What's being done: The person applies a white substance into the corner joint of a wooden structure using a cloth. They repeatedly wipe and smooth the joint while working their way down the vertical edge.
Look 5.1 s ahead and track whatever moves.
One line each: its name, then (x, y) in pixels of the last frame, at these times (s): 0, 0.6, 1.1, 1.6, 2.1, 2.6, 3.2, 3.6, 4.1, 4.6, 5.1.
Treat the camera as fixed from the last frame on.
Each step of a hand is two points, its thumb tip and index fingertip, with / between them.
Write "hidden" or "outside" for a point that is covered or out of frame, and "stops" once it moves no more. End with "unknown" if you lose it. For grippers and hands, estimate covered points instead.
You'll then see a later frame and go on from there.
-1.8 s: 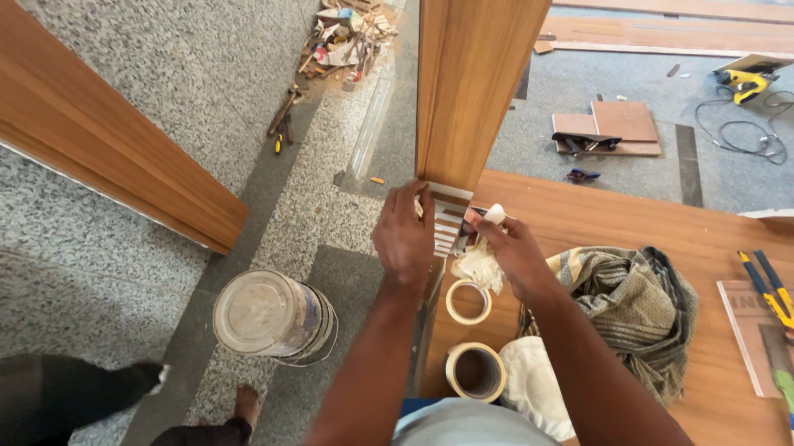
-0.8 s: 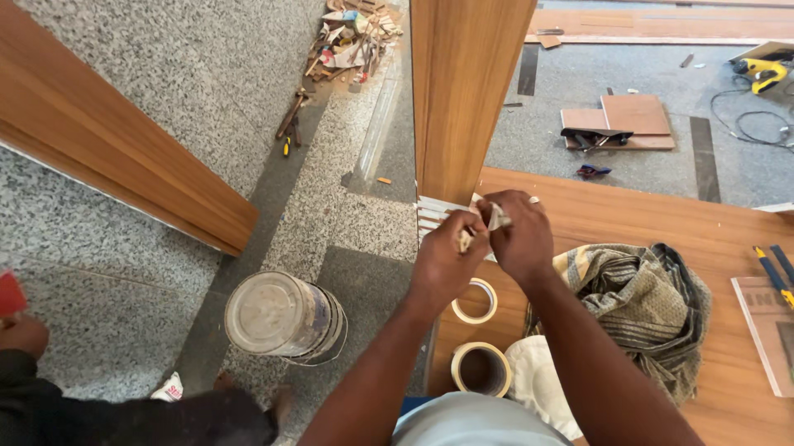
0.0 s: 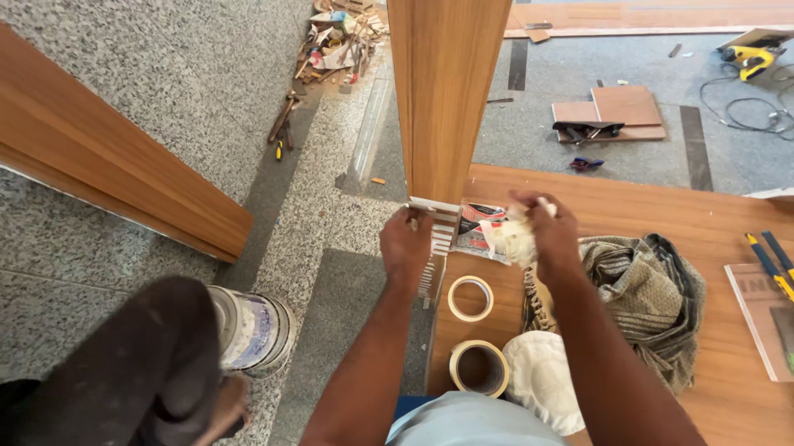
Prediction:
large crumpled wad of cream masking tape: (516, 239) (481, 264) (465, 273) (485, 267) (448, 279) (405, 273) (418, 273) (421, 275) (423, 270) (410, 264) (438, 276)
small wad of masking tape scraps: (413, 223) (394, 229) (398, 244) (391, 227) (389, 207) (375, 258) hidden hidden hidden (389, 241) hidden
left hand: (431, 213)/(426, 216) (410, 224)/(402, 222) (404, 243)/(413, 233) (404, 219)/(392, 201) (399, 202)/(398, 201) (389, 248)/(391, 240) (417, 217)/(411, 224) (425, 205)/(422, 212) (403, 204)/(404, 213) (398, 244)/(395, 241) (399, 237)/(391, 191)
right hand: (530, 208)/(520, 198) (483, 217)/(474, 233) (455, 236)/(447, 231) (488, 225)/(481, 239) (447, 247)/(436, 247) (400, 240)/(396, 239) (426, 235)/(420, 235) (426, 239)/(421, 243) (426, 234)/(419, 234) (408, 230)/(404, 234) (442, 236)/(439, 245)

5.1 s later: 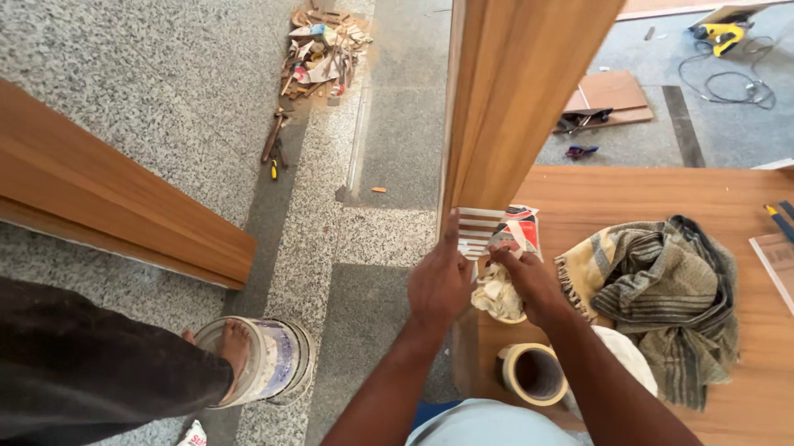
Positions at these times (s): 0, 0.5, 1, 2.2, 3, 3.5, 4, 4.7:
large crumpled wad of cream masking tape: (496, 292) (512, 290) (516, 288) (535, 266) (537, 277) (536, 312) (535, 307) (523, 303)
small wad of masking tape scraps: hidden hidden hidden (504, 270) (486, 281) (479, 281) (468, 272) (455, 259)
left hand: (457, 258)/(442, 211) (459, 230)/(451, 219) (456, 223)/(451, 220) (529, 271)/(515, 262) (500, 264)/(489, 247) (488, 273)/(450, 236) (483, 266)/(455, 234) (468, 243)/(459, 235)
right hand: (495, 250)/(490, 259) (508, 248)/(501, 258) (511, 243)/(505, 254) (533, 213)/(510, 236) (525, 234)/(516, 243) (541, 279)/(534, 274) (533, 272)/(516, 268) (536, 257)/(515, 267)

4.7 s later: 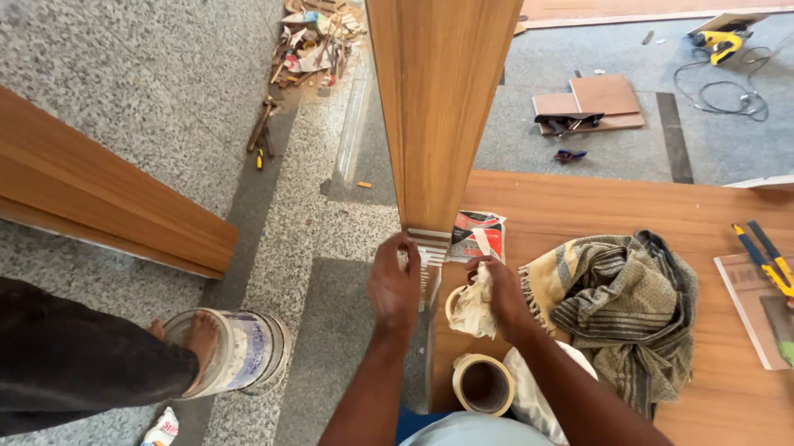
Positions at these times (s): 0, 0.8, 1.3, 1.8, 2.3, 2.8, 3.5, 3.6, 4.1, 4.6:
large crumpled wad of cream masking tape: (473, 307) (470, 314) (471, 300) (504, 276) (562, 266) (506, 296) (470, 270) stops
small wad of masking tape scraps: (403, 259) (436, 286) (427, 261) (413, 284) (431, 288) (418, 285) (401, 281) (403, 286) (408, 296) (406, 302)
left hand: (417, 245)/(410, 236) (446, 276)/(432, 265) (445, 262)/(440, 258) (433, 269)/(414, 245) (436, 277)/(404, 240) (440, 287)/(424, 252) (415, 270)/(413, 258) (415, 273)/(415, 263) (416, 290)/(420, 285) (419, 288)/(425, 283)
right hand: (489, 263)/(469, 271) (462, 272)/(446, 262) (466, 251)/(450, 259) (492, 235)/(493, 245) (590, 221)/(576, 225) (510, 260)/(491, 255) (464, 235)/(459, 226) (463, 231)/(453, 230) (456, 231)/(449, 233) (457, 229)/(456, 233)

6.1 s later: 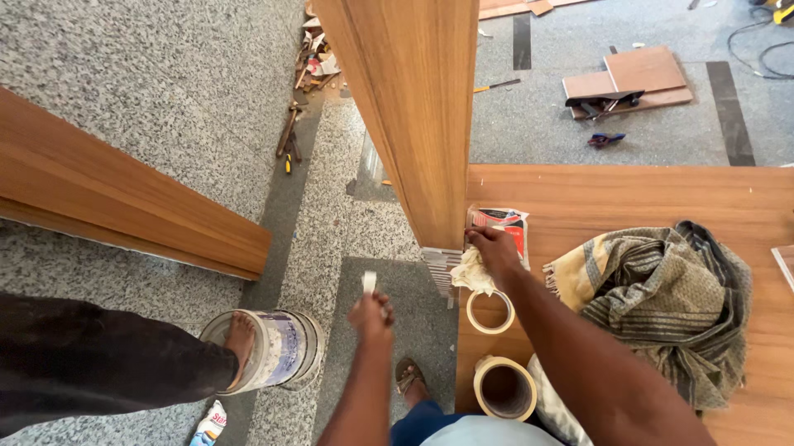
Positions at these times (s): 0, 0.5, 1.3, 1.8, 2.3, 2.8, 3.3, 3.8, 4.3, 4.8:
large crumpled wad of cream masking tape: (473, 271) (470, 259) (474, 263) (492, 284) (475, 326) (459, 292) (444, 300) (444, 304) (433, 302) (435, 302)
small wad of masking tape scraps: (382, 310) (403, 321) (430, 330) (436, 303) (413, 306) (391, 310) (419, 255) (417, 251) (386, 247) (391, 262)
left hand: (367, 295)/(379, 297) (388, 317)/(393, 303) (422, 324)/(426, 310) (439, 263)/(446, 278) (433, 266)/(435, 277) (394, 309)/(398, 289) (430, 259)/(418, 261) (427, 247)/(415, 246) (390, 245)/(390, 252) (398, 244)/(407, 250)
right hand: (469, 233)/(463, 233) (468, 224)/(461, 223) (464, 224)/(460, 228) (474, 251)/(474, 256) (447, 295)/(439, 291) (457, 250)/(454, 252) (445, 258)/(441, 268) (440, 266)/(437, 270) (426, 263)/(421, 269) (427, 259)/(423, 261)

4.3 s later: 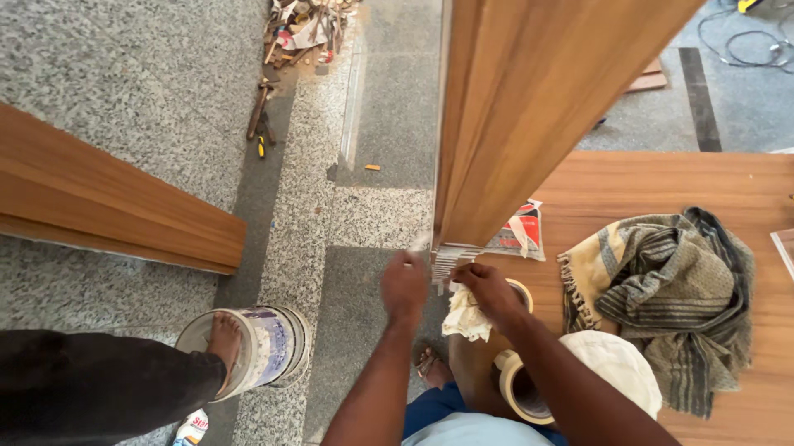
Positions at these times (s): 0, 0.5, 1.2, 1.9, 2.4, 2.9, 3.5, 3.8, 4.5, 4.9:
large crumpled wad of cream masking tape: (466, 315) (467, 314) (481, 319) (488, 319) (504, 307) (527, 300) (500, 265) (510, 274) (490, 270) (489, 269)
small wad of masking tape scraps: (411, 258) (419, 275) (441, 277) (446, 272) (471, 305) (455, 323) (458, 336) (457, 345) (457, 349) (461, 350)
left hand: (416, 257)/(414, 262) (427, 255)/(434, 261) (445, 248)/(452, 252) (448, 241)/(447, 245) (482, 277)/(484, 284) (459, 302)/(466, 304) (455, 315)/(465, 314) (458, 322)/(466, 321) (462, 326)/(467, 325) (463, 334)/(468, 330)
right hand: (456, 273)/(449, 279) (457, 269)/(449, 270) (474, 274)/(466, 279) (481, 275)/(473, 281) (491, 262)/(490, 256) (526, 253)/(520, 267) (500, 227)/(497, 222) (495, 239)/(492, 233) (481, 232)/(475, 232) (484, 230)/(478, 229)

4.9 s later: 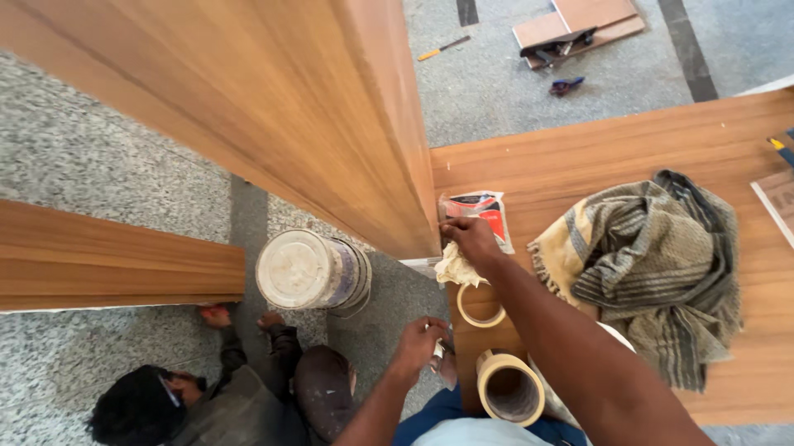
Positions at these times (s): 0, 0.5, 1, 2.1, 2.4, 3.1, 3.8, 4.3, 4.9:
large crumpled wad of cream masking tape: (457, 266) (462, 270) (467, 266) (470, 270) (473, 269) (460, 270) (467, 268) (460, 267) (487, 290)
small wad of masking tape scraps: (438, 351) (440, 357) (436, 361) (430, 365) (425, 367) hidden hidden hidden hidden
left hand: (438, 335)/(445, 329) (437, 334)/(443, 332) (434, 340)/(440, 339) (432, 348)/(433, 348) (431, 345)/(429, 344) (428, 353)/(426, 353) (426, 354)/(423, 355) (429, 343)/(426, 341) (452, 288)/(450, 292)
right hand: (446, 228)/(442, 227) (450, 232)/(444, 232) (450, 232)/(446, 233) (453, 234)/(456, 242) (465, 229)/(463, 224) (448, 234)/(445, 234) (449, 232)/(445, 233) (451, 227)/(450, 223) (473, 247)/(475, 237)

